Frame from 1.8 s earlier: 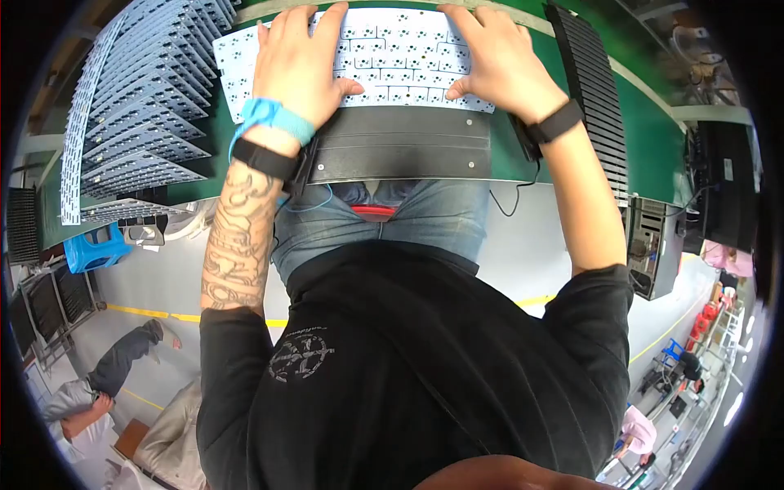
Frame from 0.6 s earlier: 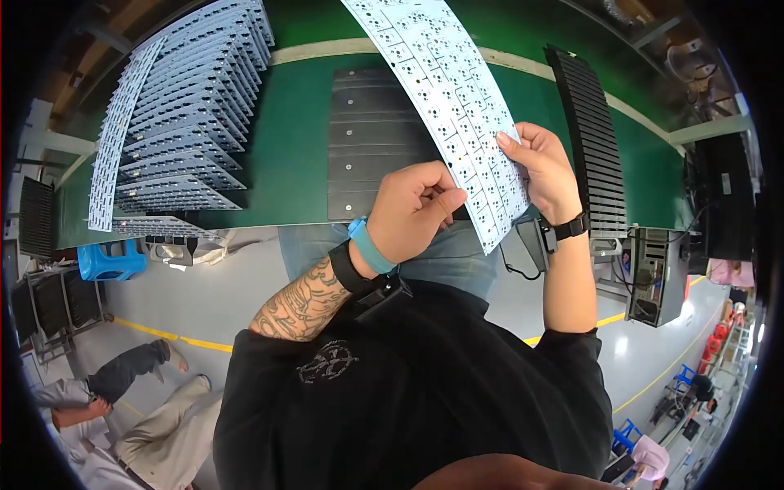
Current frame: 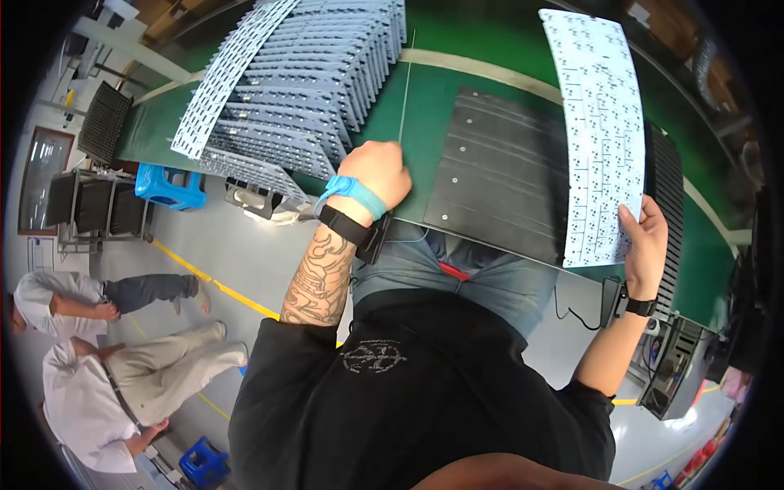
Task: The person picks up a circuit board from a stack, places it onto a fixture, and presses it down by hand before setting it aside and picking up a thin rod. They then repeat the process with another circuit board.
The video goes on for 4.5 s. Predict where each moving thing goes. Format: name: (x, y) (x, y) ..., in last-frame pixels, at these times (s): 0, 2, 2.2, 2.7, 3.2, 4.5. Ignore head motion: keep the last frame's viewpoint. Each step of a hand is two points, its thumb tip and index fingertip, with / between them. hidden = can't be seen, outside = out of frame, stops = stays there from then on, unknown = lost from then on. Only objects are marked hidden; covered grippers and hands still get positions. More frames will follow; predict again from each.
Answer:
white keyboard circuit board: (603, 132) (650, 308) (647, 364) (635, 349) (646, 283) (646, 81)
thin white strip: (405, 92) hidden hidden (396, 111) stops
black slotted rack: (666, 214) (666, 214) (666, 214) (666, 214) (666, 214) (654, 226)
left hand: (394, 164)/(386, 167) (615, 237)/(632, 234) (659, 318)/(664, 293) (618, 316)/(604, 333) (641, 290)/(651, 256) (617, 55)/(617, 57)
right hand: (624, 204)/(622, 199) (683, 318)/(698, 321) (672, 400)/(678, 401) (643, 390)/(644, 388) (660, 379)/(667, 354) (627, 310)/(666, 288)

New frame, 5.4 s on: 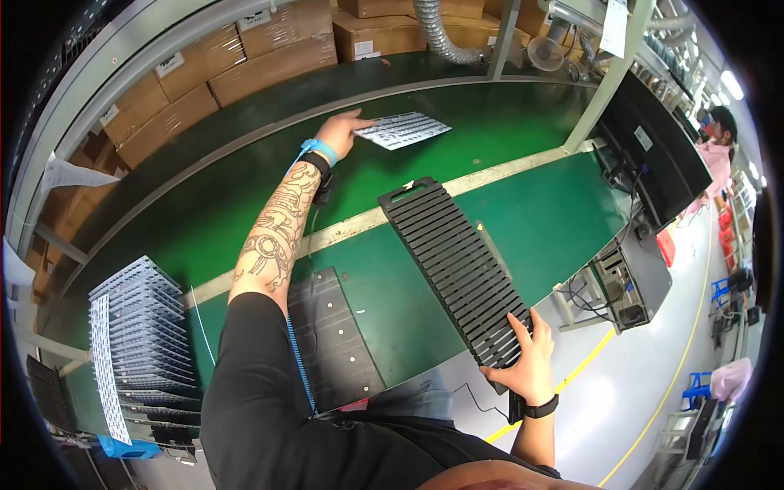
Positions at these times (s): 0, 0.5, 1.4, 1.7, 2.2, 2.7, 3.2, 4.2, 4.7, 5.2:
white keyboard circuit board: (107, 370) (107, 370) (105, 361) (108, 343) (98, 351) (88, 361) (253, 383) (309, 324) (306, 360) (288, 295)
black slotted rack: (463, 276) (454, 267) (464, 238) (461, 242) (452, 258) (462, 263) (423, 216) stops
left hand: (353, 131)/(372, 117) (305, 152)/(294, 133) (123, 428)/(99, 419) (134, 416)/(101, 394) (125, 419)/(96, 389) (120, 444)/(82, 433) outside/(179, 475) (193, 399)/(199, 377) (186, 403)/(181, 385) (194, 383)/(176, 363)
right hand: (492, 369)/(515, 317) (484, 363)/(508, 310) (498, 309)/(515, 281) (481, 325)/(494, 297) (463, 357)/(484, 326) (478, 365)/(501, 338) (408, 338)/(377, 295) (426, 306)/(416, 278) (432, 317)/(436, 287) (394, 347)/(345, 327)

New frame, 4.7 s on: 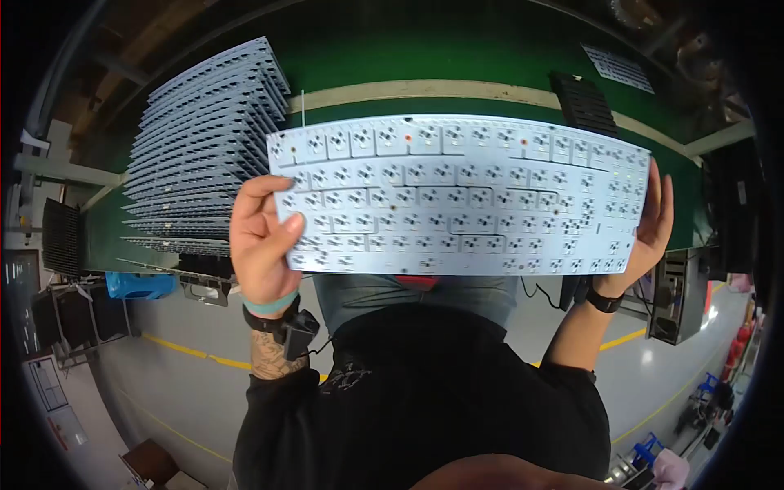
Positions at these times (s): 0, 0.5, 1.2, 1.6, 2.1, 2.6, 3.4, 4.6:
white keyboard circuit board: (459, 196) (456, 121) (471, 113) (413, 160) (395, 172) (414, 164) (441, 147) (444, 139)
left hand: (280, 208)/(282, 181) (321, 173)/(298, 140) (348, 227)/(347, 213) (342, 262)/(345, 250) (310, 200)/(274, 178) (314, 180)/(300, 173) (328, 158)/(316, 152) (388, 165)/(381, 106)
right hand: (624, 199)/(636, 174) (581, 212)/(536, 171) (578, 133)/(571, 109) (500, 155)/(497, 144) (487, 157)/(479, 146) (526, 156)/(528, 124) (541, 153)/(548, 137) (482, 142)/(511, 85)

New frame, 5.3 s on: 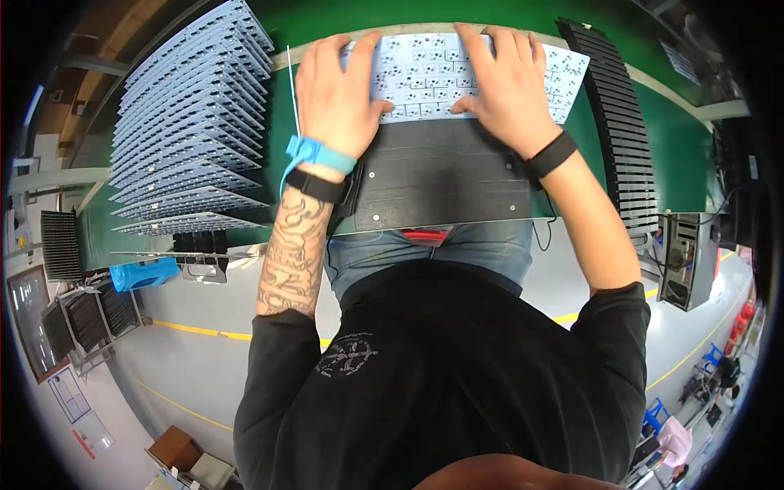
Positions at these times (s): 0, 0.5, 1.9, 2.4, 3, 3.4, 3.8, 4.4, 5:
white keyboard circuit board: (447, 76) (427, 69) (399, 79) (439, 43) (517, 33) outside outside outside (684, 100)
thin white strip: hidden hidden (404, 125) (416, 88) (381, 93) (280, 130) (293, 112) (288, 120) (302, 126)
left hand: (384, 101)/(378, 37) (334, 97)/(321, 44) (327, 121)/(316, 91) (441, 156)/(441, 149) (446, 185)/(435, 193) (320, 195)/(313, 205) (318, 200)/(312, 213) (310, 190)/(302, 198) (293, 180)/(285, 184)
right hand: (462, 95)/(460, 25) (417, 82)/(409, 22) (471, 76)/(469, 36) (539, 87)/(546, 78) (576, 94)/(566, 94) outside outside outside (713, 171)/(707, 148)

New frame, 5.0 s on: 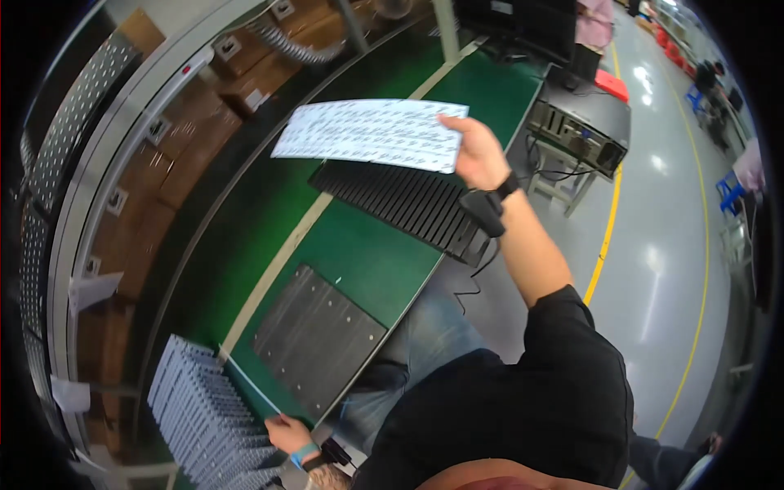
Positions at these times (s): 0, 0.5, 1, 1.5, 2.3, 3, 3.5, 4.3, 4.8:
white keyboard circuit board: (370, 132) (365, 124) (329, 142) (311, 188) (282, 245) (237, 234) (260, 185) (275, 201) (268, 207)
black slotted rack: (404, 202) (404, 202) (404, 202) (404, 202) (404, 202) (391, 197) (389, 198) (401, 200) (396, 200)
left hand: (281, 414)/(280, 419) (285, 419)/(282, 423) (285, 411)/(287, 413) (359, 261)/(314, 232) (271, 298)/(277, 277) (229, 305)/(219, 281) (241, 223)/(234, 209) (233, 236)/(237, 230) (237, 256)/(240, 251)
right hand: (441, 116)/(424, 113) (418, 100)/(408, 97) (364, 122)/(356, 116) (345, 228)/(338, 215) (327, 314)/(301, 293) (448, 239)/(437, 189) (454, 242)/(442, 196) (456, 246)/(449, 202) (449, 247)/(443, 202)

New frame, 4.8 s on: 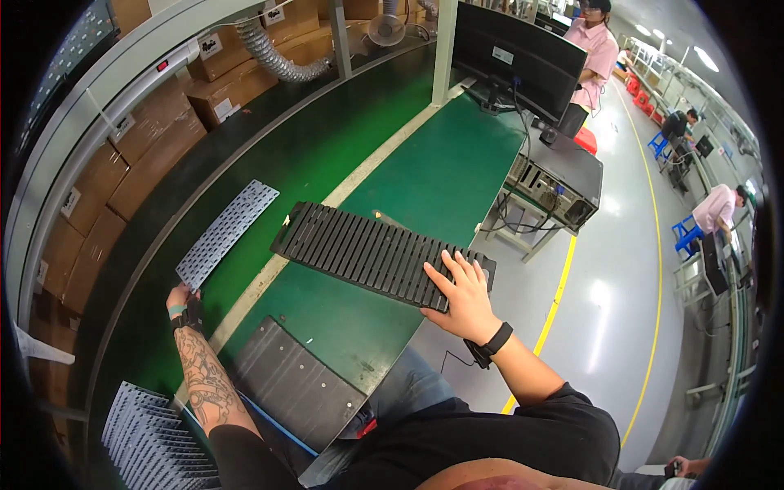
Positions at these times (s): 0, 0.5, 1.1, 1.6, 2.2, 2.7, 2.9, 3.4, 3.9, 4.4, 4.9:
white keyboard circuit board: (227, 233) (237, 224) (261, 205) stops
thin white strip: (215, 437) (215, 437) (215, 437) (215, 437) (215, 437) (215, 437) (215, 437) (215, 437) (215, 437) (233, 445) (241, 460)
thin white strip: (211, 438) (211, 438) (211, 438) (211, 438) (211, 438) (211, 438) (211, 438) (211, 438) (211, 438) (233, 448) (220, 448)
black slotted rack: (377, 255) (409, 262) (394, 257) (394, 258) (383, 252) stops
left hand: (189, 282)/(192, 277) (166, 272)/(171, 268) (154, 269)/(160, 266) (147, 380)/(152, 360) (271, 481)/(264, 478) (277, 476)/(270, 472) (270, 472)/(265, 468) (270, 463)/(263, 461) (278, 480)/(270, 480) (286, 487)/outside outside
right hand: (431, 310)/(431, 265) (428, 309)/(433, 264) (418, 307)/(420, 261) (429, 309)/(429, 271) (378, 373)/(374, 360) (371, 348)/(374, 349) (373, 352)/(381, 356) (381, 361)/(390, 363) (379, 343)/(390, 350) (365, 337)/(380, 341) (363, 324)/(378, 324)

